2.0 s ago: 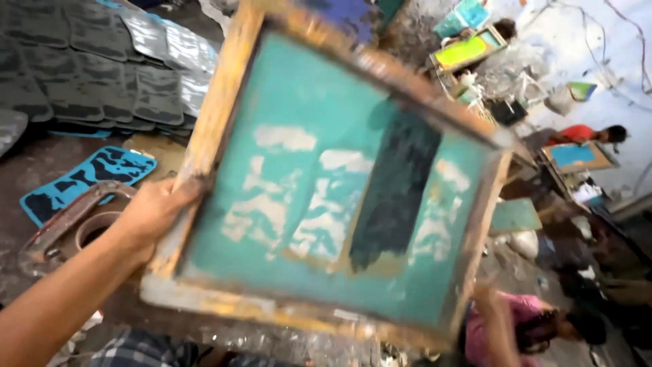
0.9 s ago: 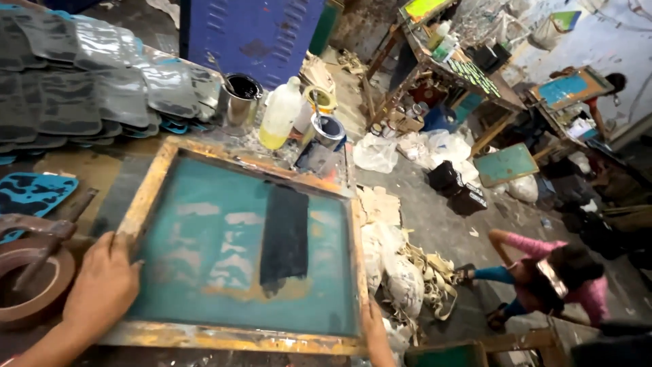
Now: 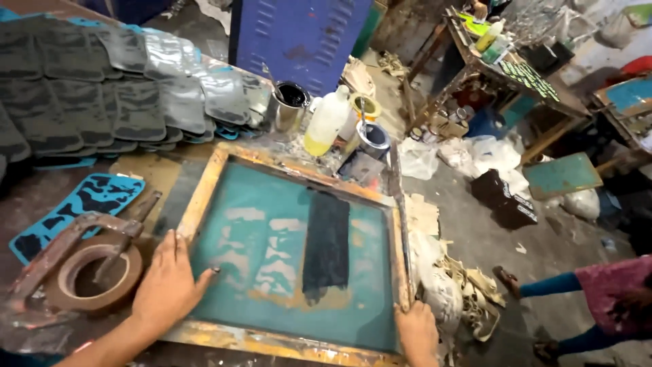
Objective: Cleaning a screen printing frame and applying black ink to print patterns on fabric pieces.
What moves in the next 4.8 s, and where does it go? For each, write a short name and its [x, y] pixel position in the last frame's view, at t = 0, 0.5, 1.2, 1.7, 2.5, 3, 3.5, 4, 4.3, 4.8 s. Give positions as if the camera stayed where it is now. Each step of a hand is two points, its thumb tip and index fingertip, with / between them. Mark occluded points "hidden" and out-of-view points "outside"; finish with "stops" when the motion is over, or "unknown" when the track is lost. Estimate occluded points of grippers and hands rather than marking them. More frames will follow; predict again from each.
wooden screen printing frame with green mesh: [293, 255] [287, 255] [292, 258] [288, 254] [281, 248] [288, 244] stops
rusty metal C-clamp: [69, 240] [69, 240] [69, 240] [104, 221] [289, 198] [458, 270] [437, 273] [440, 271] [441, 272] [434, 272]
left hand: [209, 272]/[177, 233] [219, 222]/[208, 199] [221, 166]/[225, 182] [98, 232]/[65, 204] [257, 224]/[249, 207] [448, 269]/[434, 263] [421, 269]/[414, 256] [419, 263]/[418, 253] stops

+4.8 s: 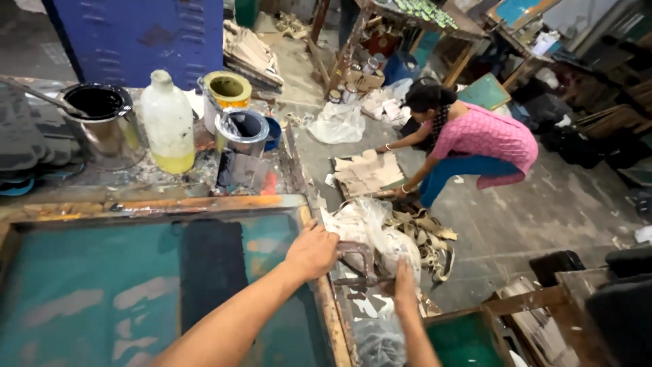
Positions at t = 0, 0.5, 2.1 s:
right hand: [405, 261]/[394, 262] [392, 266]/[387, 262] [390, 263]/[390, 261]

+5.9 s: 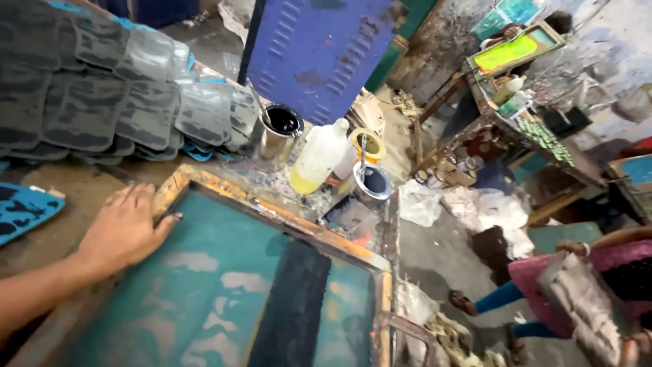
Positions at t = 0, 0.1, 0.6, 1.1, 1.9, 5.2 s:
wooden screen printing frame with green mesh: [229, 301] [228, 299] [239, 298] [248, 313] [265, 301] [262, 286]
left hand: [172, 220]/[145, 183] [173, 218]/[146, 183] [178, 221]/[153, 180] [182, 222]/[154, 186] [83, 341]/[88, 285] unknown

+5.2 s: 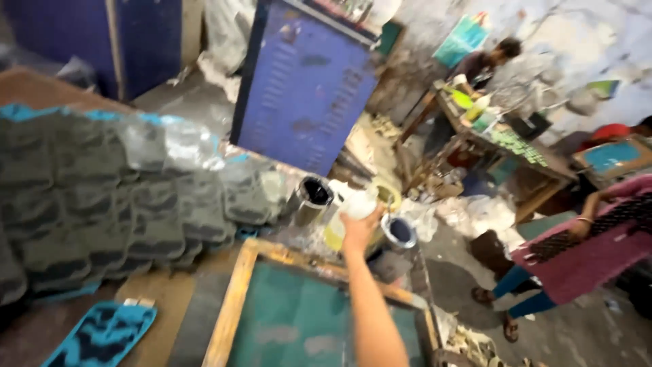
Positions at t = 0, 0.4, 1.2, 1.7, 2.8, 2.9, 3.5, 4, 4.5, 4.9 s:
plastic bottle of yellow solvent: [351, 212] [393, 248] outside outside outside outside [383, 271] [356, 247] stops
small ink-stained rag: hidden hidden outside outside outside outside outside [333, 357] [337, 360] [332, 364]
right hand: [341, 215]/[382, 205] [394, 249]/[438, 230] outside outside outside/[463, 361] outside/[471, 349] [370, 271]/[410, 245] [347, 243]/[384, 227] [346, 238]/[384, 224] [350, 244]/[393, 230]

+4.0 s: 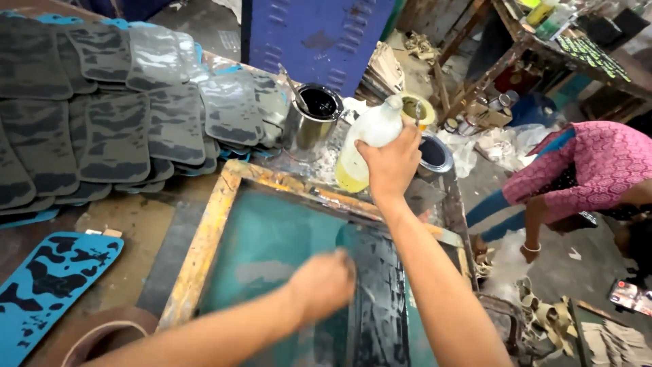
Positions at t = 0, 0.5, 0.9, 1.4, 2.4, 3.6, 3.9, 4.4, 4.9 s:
small ink-stained rag: [348, 265] [352, 267] [347, 270] [361, 311] outside outside [346, 300] hidden hidden
left hand: [341, 306]/[339, 298] [345, 314]/[343, 307] [346, 325]/[345, 317] [338, 323]/[337, 318] outside/[322, 364] outside/[321, 366] [333, 308]/[331, 304] [324, 339]/[325, 336] outside
right hand: [358, 142]/[403, 120] [358, 138]/[404, 118] [362, 144]/[415, 124] [442, 295]/[473, 277] [439, 294]/[467, 278] stops

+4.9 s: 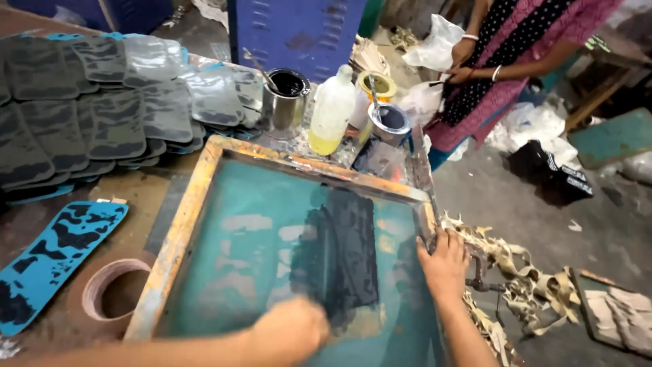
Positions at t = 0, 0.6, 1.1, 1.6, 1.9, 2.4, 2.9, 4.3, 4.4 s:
small ink-stained rag: hidden hidden hidden hidden hidden hidden hidden [304, 224] [287, 255]
left hand: [314, 320]/[312, 317] [305, 290]/[311, 282] [320, 249]/[317, 246] [321, 231]/[318, 231] [319, 280]/[318, 278] [312, 298]/[316, 293] [314, 295]/[314, 292] [287, 242]/[291, 233] [276, 279]/[280, 267]

